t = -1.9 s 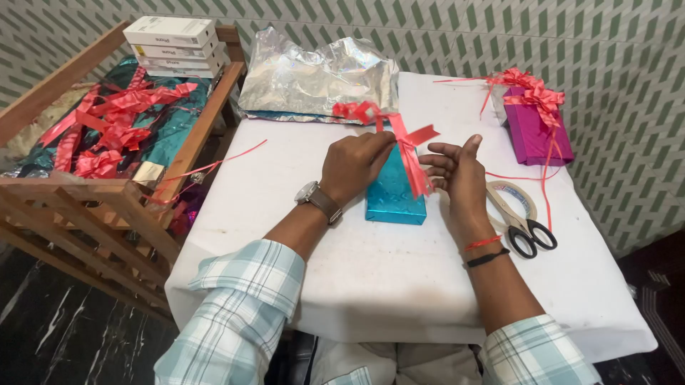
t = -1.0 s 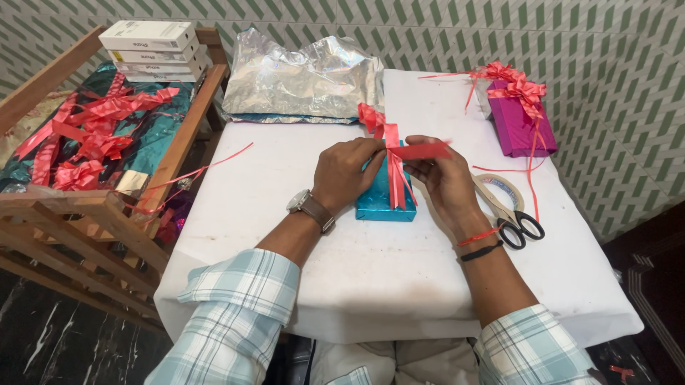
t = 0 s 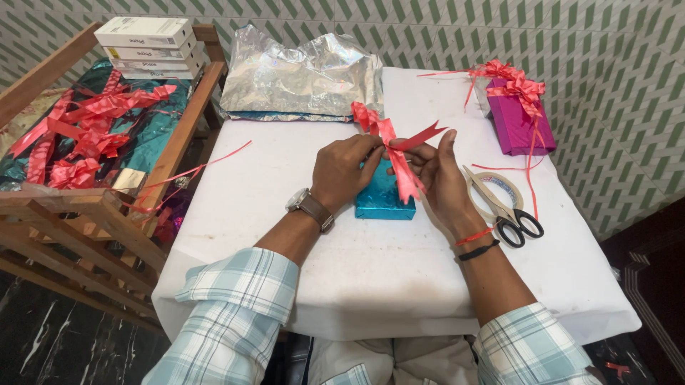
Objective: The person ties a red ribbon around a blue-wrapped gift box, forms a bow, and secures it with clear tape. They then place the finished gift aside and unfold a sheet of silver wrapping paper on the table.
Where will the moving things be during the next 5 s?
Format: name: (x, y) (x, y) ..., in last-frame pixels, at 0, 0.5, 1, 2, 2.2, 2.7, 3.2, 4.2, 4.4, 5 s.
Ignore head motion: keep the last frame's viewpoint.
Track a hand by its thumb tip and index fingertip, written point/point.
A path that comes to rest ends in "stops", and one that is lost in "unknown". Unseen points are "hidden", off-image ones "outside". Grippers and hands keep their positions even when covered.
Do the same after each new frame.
red pull-bow ribbon: (386, 135) (396, 123) (367, 130) (337, 124) (334, 125) (335, 128) (334, 129) (337, 128) (349, 129) (380, 141)
left hand: (382, 149)/(379, 143) (382, 145)/(381, 144) (356, 123)/(343, 113) (301, 101)/(305, 110) (290, 100)/(291, 110) (270, 98)/(274, 107) (264, 97)/(269, 105) (260, 106)/(257, 105) (294, 101)/(267, 92) (386, 160)/(383, 132)
right hand: (456, 130)/(389, 144) (468, 132)/(407, 143) (448, 149)/(396, 166) (392, 168)/(405, 171) (395, 168)/(407, 170) (402, 163)/(418, 168) (401, 163)/(417, 169) (405, 160)/(414, 167) (415, 146)/(418, 152) (417, 147)/(409, 140)

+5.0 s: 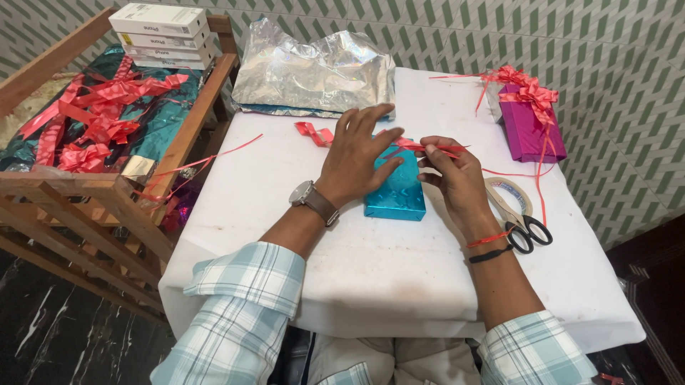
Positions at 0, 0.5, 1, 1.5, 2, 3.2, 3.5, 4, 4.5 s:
red pull-bow ribbon: (394, 142) (400, 148) (402, 149) (379, 131) (382, 120) (385, 127) (380, 123) (376, 123) (376, 139)
left hand: (399, 162)/(398, 133) (391, 156)/(392, 148) (391, 154)/(394, 146) (398, 154)/(388, 160) (395, 144)/(397, 147) (398, 154)/(400, 154) (396, 148)/(394, 152) (394, 146)/(394, 146) (392, 155)/(394, 142)
right hand: (431, 150)/(423, 143) (469, 131)/(443, 130) (445, 139)/(407, 155) (425, 152)/(416, 144) (408, 166)/(411, 160) (408, 168)/(407, 159) (411, 172)/(409, 156) (412, 163)/(412, 155) (421, 160)/(418, 150)

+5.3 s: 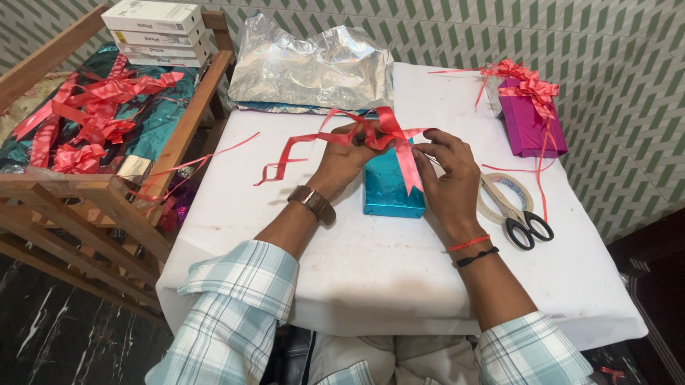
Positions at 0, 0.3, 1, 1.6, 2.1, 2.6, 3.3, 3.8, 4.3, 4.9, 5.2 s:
red pull-bow ribbon: (369, 132) (369, 148) (419, 198) (429, 198) (432, 198) (431, 197) (361, 103) (358, 107) (354, 113) (353, 115) (352, 108)
left hand: (387, 147)/(387, 130) (367, 163)/(384, 142) (399, 150)/(402, 139) (401, 160)/(412, 154) (413, 165)/(414, 155) (407, 162)/(413, 155) (379, 127)/(383, 124) (386, 143)/(389, 130) (391, 145)/(393, 134) (391, 145)/(395, 136) (388, 141)/(389, 132)
right hand: (415, 155)/(416, 147) (430, 152)/(438, 134) (427, 170)/(418, 148) (416, 161)/(428, 149) (420, 160)/(427, 144) (421, 159)/(433, 148) (421, 144)/(425, 142) (405, 164)/(407, 145) (409, 160)/(411, 144) stops

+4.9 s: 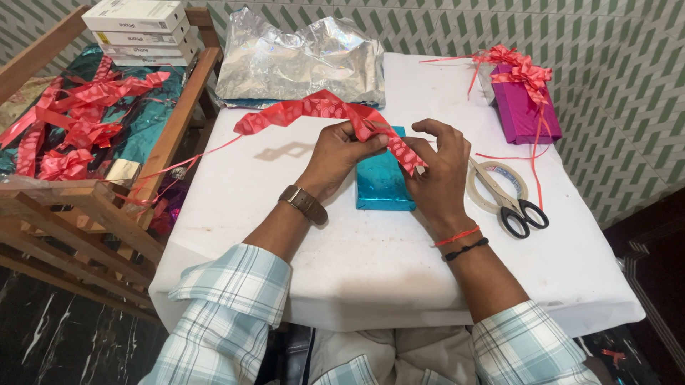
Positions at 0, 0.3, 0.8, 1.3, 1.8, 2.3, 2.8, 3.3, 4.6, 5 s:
red pull-bow ribbon: (342, 110) (341, 103) (354, 100) (369, 114) (366, 127) (364, 109) (358, 108) (356, 112) (317, 95) (296, 102)
left hand: (382, 140)/(386, 131) (379, 136)/(380, 127) (367, 127)/(365, 113) (364, 128)/(344, 95) (356, 124)/(338, 100) (350, 121)/(335, 101) (346, 118)/(328, 100) (347, 117)/(328, 101) (327, 110)/(307, 97) (309, 106)/(276, 102)
right hand: (400, 158)/(403, 145) (404, 159)/(402, 140) (393, 159)/(400, 149) (389, 166)/(389, 155) (382, 164)/(387, 149) (378, 167)/(381, 159) (378, 171)/(378, 165) (368, 182)/(369, 173) (364, 192)/(365, 187) (370, 191)/(372, 187)

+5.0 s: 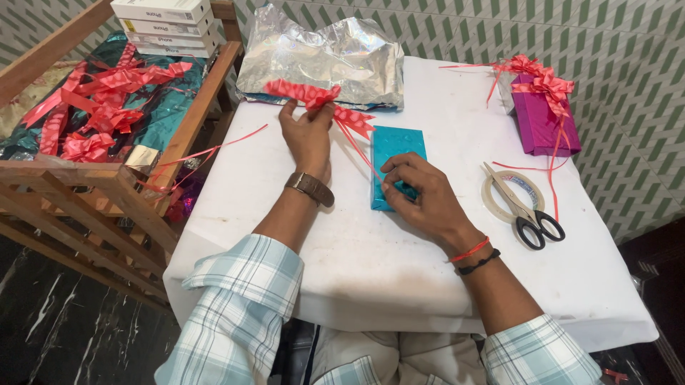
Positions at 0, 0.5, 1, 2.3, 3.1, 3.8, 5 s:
red pull-bow ribbon: (319, 99) (312, 93) (305, 94) (275, 91) (276, 84) (399, 125) (419, 141)
left hand: (330, 104)/(297, 99) (319, 100)/(284, 97) (310, 100)/(275, 95) (276, 92)/(245, 89) (280, 87)/(247, 59) (385, 129)/(393, 87) (398, 156)/(418, 108)
right hand: (388, 191)/(390, 187) (398, 189)/(402, 186) (398, 192)/(403, 192) (400, 191)/(404, 194) (401, 199)/(404, 199) (406, 167)/(420, 131) (424, 153)/(426, 140)

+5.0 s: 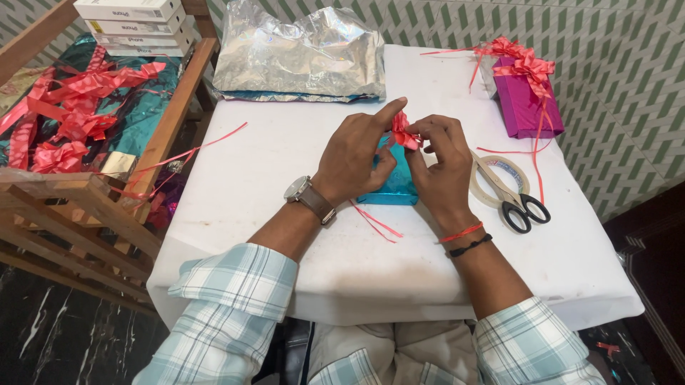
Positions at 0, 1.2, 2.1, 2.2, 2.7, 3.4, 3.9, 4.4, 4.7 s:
red pull-bow ribbon: (404, 133) (403, 136) (365, 101) (367, 103) (373, 109) (355, 101) (394, 134) (403, 130) (405, 127)
left hand: (382, 149)/(400, 98) (388, 138)/(409, 106) (365, 110)/(361, 92) (370, 112)/(366, 94) (377, 118)/(376, 100) (355, 108)/(344, 77) (384, 145)/(394, 93) (396, 143)/(393, 91) (393, 142)/(374, 88)
right hand: (409, 145)/(410, 131) (398, 151)/(422, 115) (375, 171)/(380, 167) (371, 175)/(368, 161) (371, 176)/(371, 138) (375, 166)/(371, 168) (398, 151)/(405, 124) (408, 139)/(406, 133) (415, 136)/(407, 138)

